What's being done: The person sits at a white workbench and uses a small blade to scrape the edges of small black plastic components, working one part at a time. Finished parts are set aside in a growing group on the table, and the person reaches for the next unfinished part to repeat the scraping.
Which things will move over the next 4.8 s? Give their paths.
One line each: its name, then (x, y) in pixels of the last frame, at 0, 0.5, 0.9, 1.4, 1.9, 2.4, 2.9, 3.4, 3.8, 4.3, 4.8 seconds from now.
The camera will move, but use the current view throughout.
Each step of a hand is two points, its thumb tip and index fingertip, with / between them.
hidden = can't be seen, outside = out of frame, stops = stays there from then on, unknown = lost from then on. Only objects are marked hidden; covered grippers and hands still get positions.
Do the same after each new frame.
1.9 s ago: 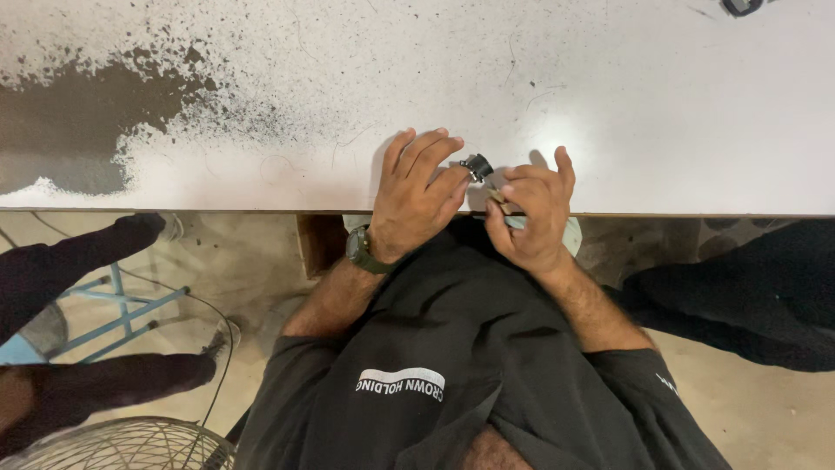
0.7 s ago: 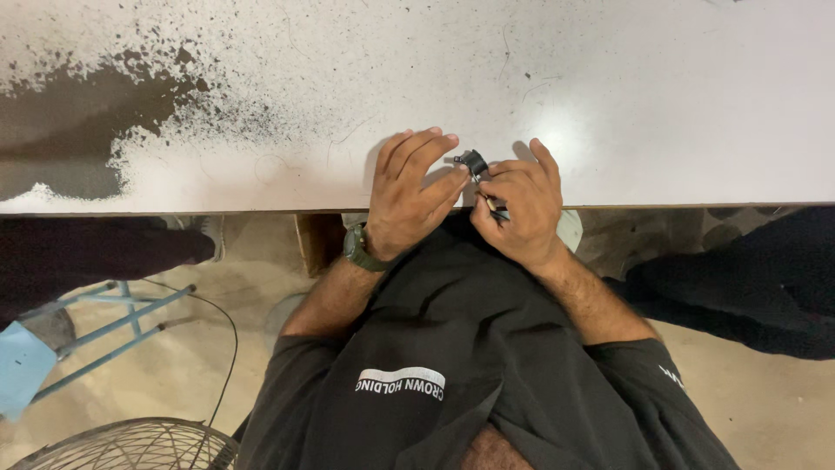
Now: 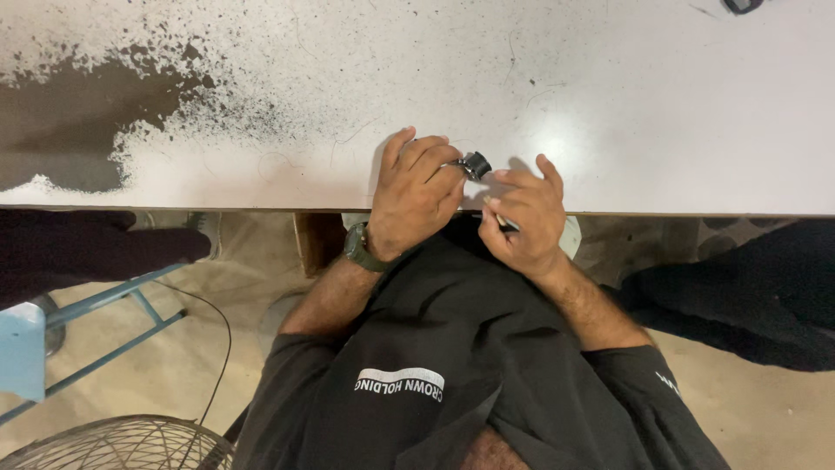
small blade with taped handle: (500, 219) (491, 212) (491, 215) (489, 211) (512, 133) (483, 155) (489, 152) (490, 151) (478, 162) (498, 151) (521, 153)
black plastic component with metal pin: (475, 166) (473, 167) (473, 169) (473, 170) (475, 163) (470, 181) (471, 176) (473, 171) (463, 186) (477, 171) (483, 165)
left hand: (459, 179)/(459, 175) (457, 183)/(458, 178) (457, 183)/(458, 180) (456, 181)/(458, 176) (450, 175)/(453, 152) (458, 177)/(458, 170) (449, 184)/(450, 179) (456, 188)/(463, 179) (450, 175)/(450, 169) (450, 174)/(449, 168) (459, 175)/(456, 170)
right hand: (485, 203)/(491, 204) (482, 198)/(484, 200) (481, 199)/(486, 202) (482, 193)/(480, 195) (483, 181)/(497, 151) (472, 196)/(478, 169) (471, 190)/(485, 165) (470, 188)/(486, 166) (465, 202)/(472, 177) (474, 187)/(491, 166) (497, 178)/(509, 170)

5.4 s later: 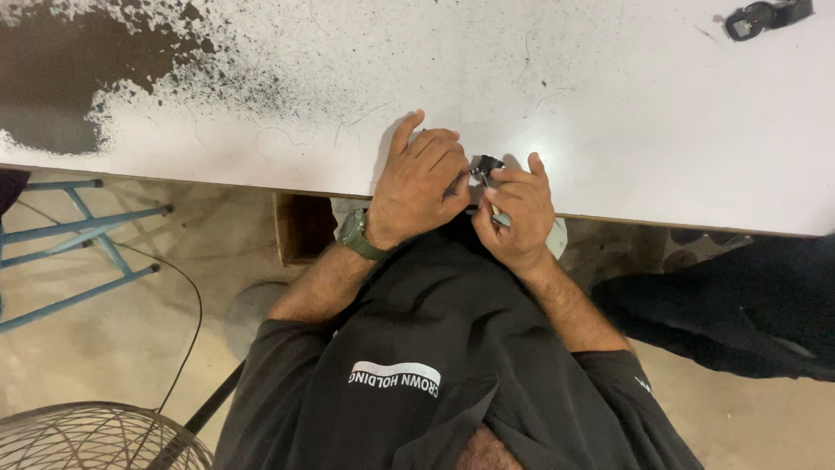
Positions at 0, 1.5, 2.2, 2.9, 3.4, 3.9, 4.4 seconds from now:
small blade with taped handle: (492, 198) (523, 191) (645, 127) (622, 134) outside outside outside
black plastic component with metal pin: (485, 168) (486, 163) (599, 102) outside stops
black plastic component: (791, 12) (791, 12) (791, 12) (791, 12) (791, 12) (791, 12) outside
left hand: (463, 176)/(459, 170) (431, 144)/(430, 139) (436, 152)/(435, 145) (214, 116)/(214, 114) (214, 106)/(190, 90) (213, 105)/(201, 102) (215, 107)/(206, 107)
right hand: (488, 194)/(491, 194) (519, 198)/(518, 198) (578, 150)/(612, 124) (595, 150)/(605, 136) (669, 17)/outside outside outside

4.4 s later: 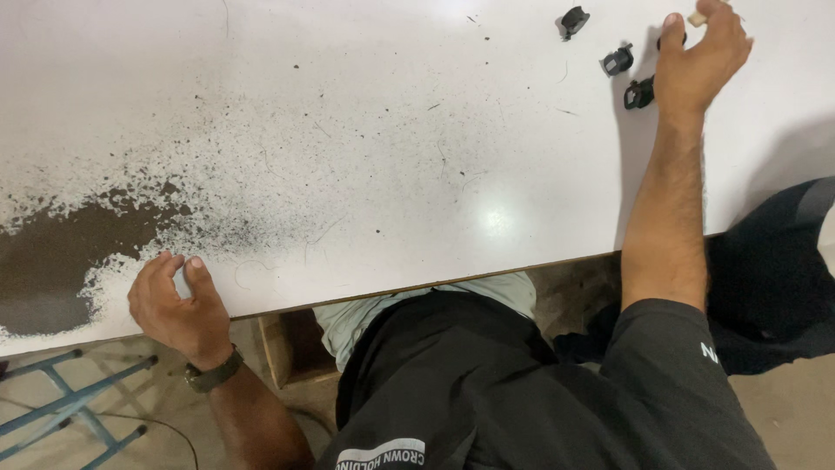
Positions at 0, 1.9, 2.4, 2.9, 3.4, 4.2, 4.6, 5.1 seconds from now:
small blade with taped handle: (698, 18) hidden hidden outside outside (505, 135) (514, 190) (520, 200)
left hand: (191, 258)/(183, 259) (183, 249)/(165, 256) (186, 244)/(163, 247) (193, 260)/(171, 270) (197, 247)/(181, 248) outside (21, 38)/outside outside

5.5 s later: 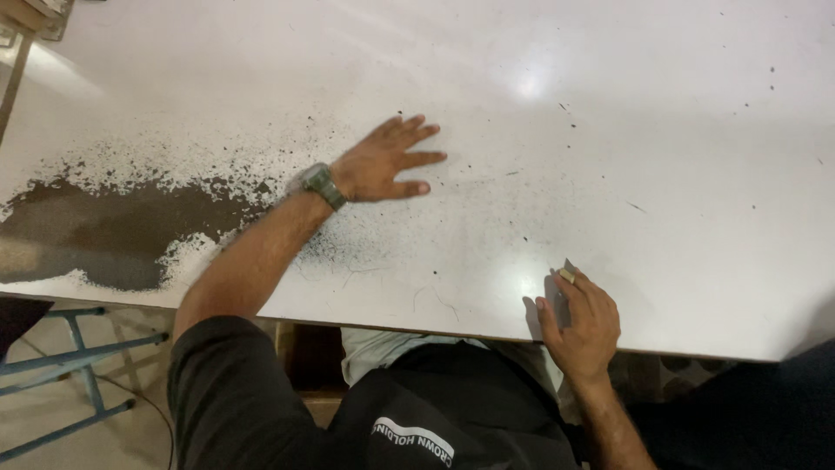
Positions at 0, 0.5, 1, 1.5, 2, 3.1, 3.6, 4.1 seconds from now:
small blade with taped handle: (568, 272) (578, 255) (341, 369) (528, 272) (517, 279) (576, 278) (547, 288) (526, 268)
left hand: (435, 192)/(452, 156) (421, 287)/(431, 250) (282, 345)/(271, 328) (293, 232)/(255, 207) (409, 308)/(414, 280) (535, 256)/(553, 223) (378, 340)/(375, 295) (367, 373)/(366, 366)
right hand: (541, 298)/(559, 279) (537, 291)/(567, 259) (373, 421)/(341, 373) (514, 287)/(521, 271) (499, 302)/(510, 281) (555, 299)/(572, 279) (530, 309)/(541, 291) (508, 298)/(530, 273)

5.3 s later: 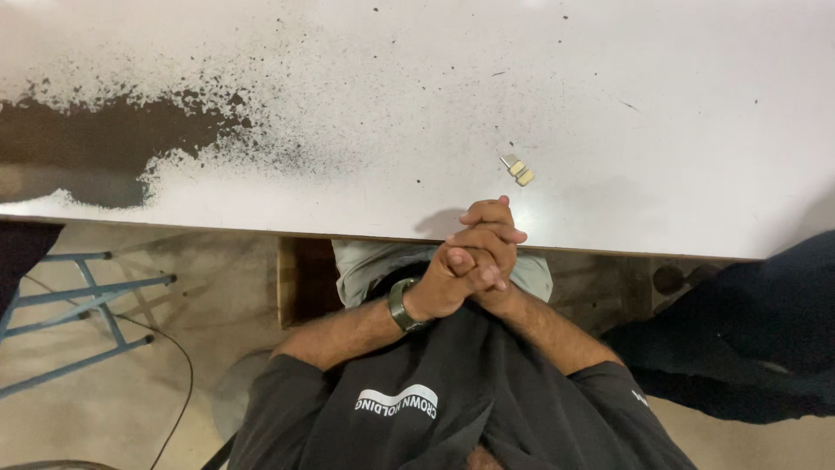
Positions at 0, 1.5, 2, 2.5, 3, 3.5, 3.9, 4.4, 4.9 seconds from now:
left hand: (492, 273)/(504, 262) (377, 198)/(366, 194) (378, 199)/(367, 195) (379, 201)/(370, 197) (376, 198)/(366, 194) (411, 260)/(408, 249) (397, 196)/(391, 194) (392, 184)/(386, 182) (392, 178)/(387, 177)
right hand: (448, 257)/(454, 227) (521, 176)/(536, 167) stops

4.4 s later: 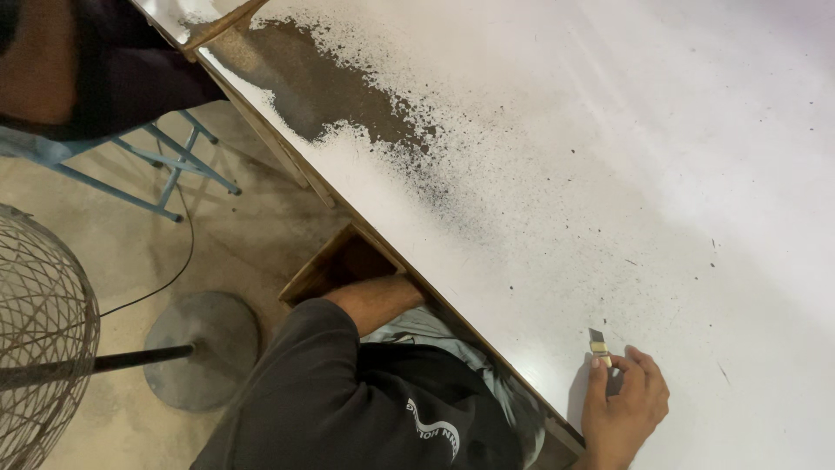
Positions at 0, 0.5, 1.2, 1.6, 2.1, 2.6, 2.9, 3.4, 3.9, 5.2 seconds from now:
left hand: (479, 278)/(475, 272) (483, 274)/(478, 269) (486, 281)/(481, 273) (488, 280)/(484, 273) (488, 280)/(483, 273) (491, 283)/(487, 275) (495, 286)/(491, 278) (496, 285)/(492, 277) (498, 284)/(495, 275) (502, 284)/(499, 273)

